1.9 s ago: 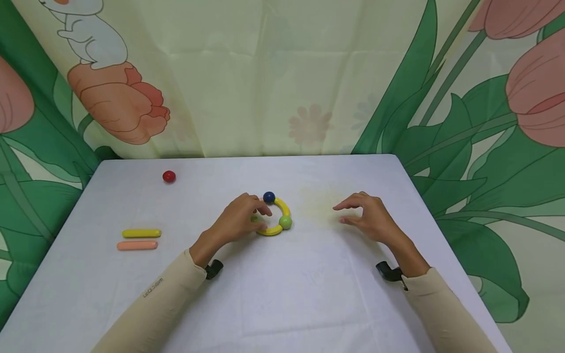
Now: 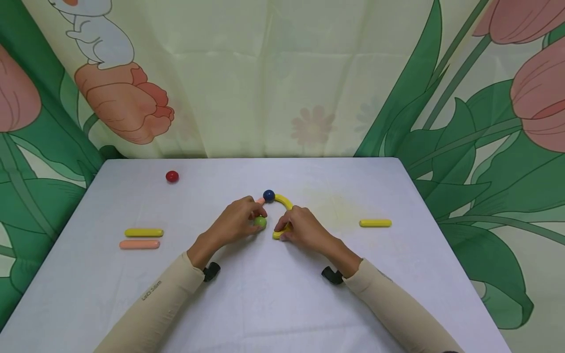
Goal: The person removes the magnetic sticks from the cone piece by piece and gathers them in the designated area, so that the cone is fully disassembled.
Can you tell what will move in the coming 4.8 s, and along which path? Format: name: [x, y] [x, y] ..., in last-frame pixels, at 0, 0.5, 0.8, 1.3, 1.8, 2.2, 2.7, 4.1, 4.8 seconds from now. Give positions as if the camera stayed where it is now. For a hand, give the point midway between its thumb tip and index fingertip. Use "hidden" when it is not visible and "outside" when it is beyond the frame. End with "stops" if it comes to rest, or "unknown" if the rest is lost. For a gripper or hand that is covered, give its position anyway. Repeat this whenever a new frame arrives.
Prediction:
curved yellow magnetic stick: [281, 233] [289, 237] [293, 239] [290, 242] [289, 245] [288, 247] [284, 246] [287, 246] [295, 243]
dark blue magnetic ball: [269, 196] [271, 198] [275, 199] [275, 199] [275, 198] [278, 198] stops
curved pink magnetic stick: [260, 202] [260, 203] [261, 201] [261, 195] [265, 188] [269, 186] stops
green magnetic ball: [260, 223] [254, 221] [248, 214] [245, 199] [251, 185] [256, 182] stops
left hand: [265, 224] [259, 223] [256, 217] [251, 201] [255, 187] [260, 182] [261, 182] [292, 226] [296, 225]
right hand: [280, 237] [287, 241] [292, 244] [290, 248] [289, 250] [287, 252] [284, 247] [294, 244] [298, 238]

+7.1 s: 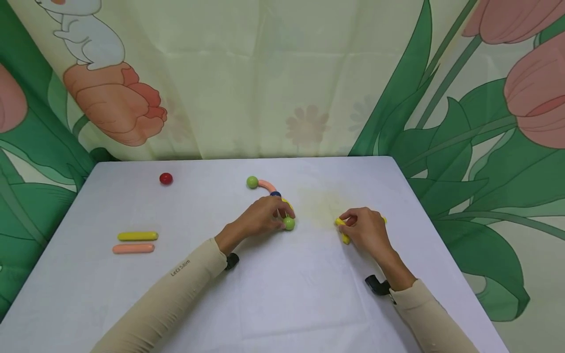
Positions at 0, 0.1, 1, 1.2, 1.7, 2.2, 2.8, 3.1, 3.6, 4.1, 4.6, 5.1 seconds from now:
curved yellow magnetic stick: [286, 204] [286, 203] [287, 209] [286, 209] [285, 216] [283, 218] stops
green magnetic ball: [289, 224] [289, 224] [287, 231] [286, 232] [279, 234] [276, 233] [276, 233] [275, 235] [251, 224] [226, 210] [197, 195] [170, 185]
left hand: [291, 224] [291, 224] [291, 234] [290, 235] [284, 236] [282, 235] [281, 236] [279, 237] [255, 227] [228, 213] [199, 198] [173, 186]
right hand: [344, 225] [343, 225] [336, 217] [327, 215] [301, 213] [286, 216] [283, 218] stops

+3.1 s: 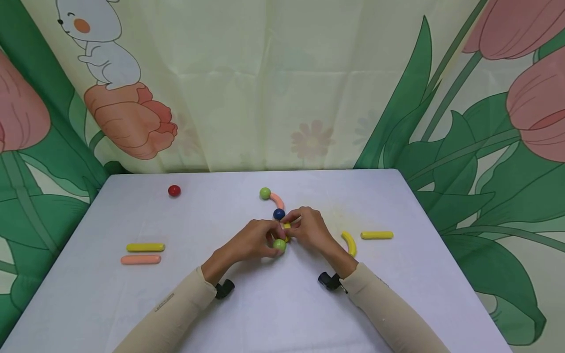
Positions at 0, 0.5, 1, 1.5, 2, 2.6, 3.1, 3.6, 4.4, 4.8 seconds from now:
green magnetic ball: [279, 245] [255, 234] [231, 220] [204, 206] [179, 196] [159, 191] stops
left hand: [283, 248] [260, 237] [233, 223] [206, 208] [181, 197] [160, 191] stops

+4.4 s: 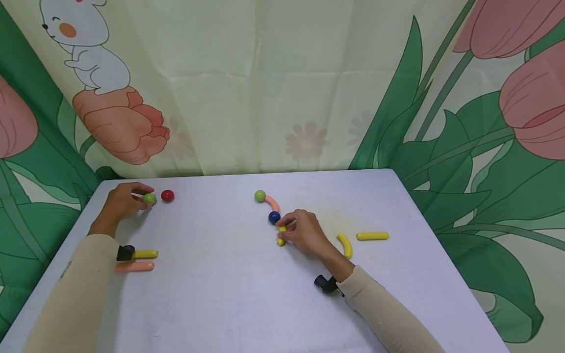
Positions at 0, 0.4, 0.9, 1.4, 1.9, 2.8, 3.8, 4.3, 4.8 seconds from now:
curved yellow magnetic stick: [282, 232] [282, 233] [283, 232] [282, 233] [282, 233] [281, 236] [309, 242] [325, 247] [331, 249]
left hand: [151, 199] [151, 196] [158, 184] [221, 188] [267, 213] [278, 221] stops
right hand: [280, 232] [279, 232] [279, 232] [279, 232] [280, 231] [283, 229] [310, 234] [326, 238] [331, 241]

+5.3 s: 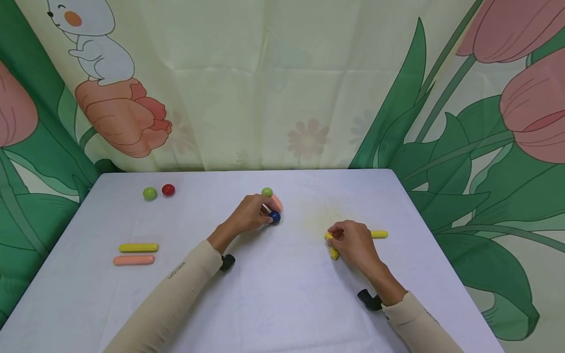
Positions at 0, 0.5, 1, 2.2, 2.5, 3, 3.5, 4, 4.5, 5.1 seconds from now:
dark blue magnetic ball: [275, 218] [273, 217] [272, 218] [271, 220] [265, 223] [237, 215] [201, 207] [166, 207] [151, 209] [152, 208]
left hand: [278, 218] [279, 219] [275, 220] [275, 222] [269, 224] [240, 216] [201, 208] [167, 206] [150, 209] [151, 207]
right hand: [331, 239] [320, 228] [296, 213] [276, 204] stops

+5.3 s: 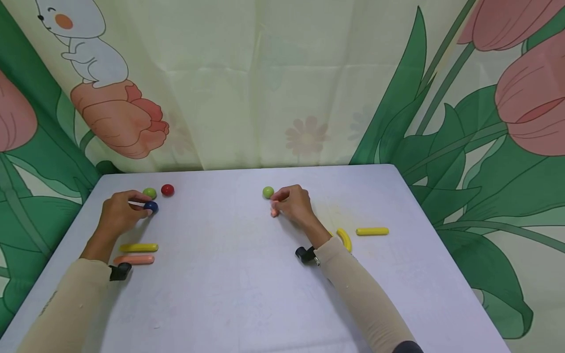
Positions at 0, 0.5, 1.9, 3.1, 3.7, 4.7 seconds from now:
curved pink magnetic stick: [275, 207] [275, 207] [277, 215] [277, 221] [295, 229] [318, 247]
green magnetic ball: [268, 192] [268, 192] [267, 201] stops
left hand: [150, 207] [150, 207] [255, 200] [268, 204] stops
right hand: [275, 204] [275, 204] [276, 209] [276, 214] [294, 220] [315, 238]

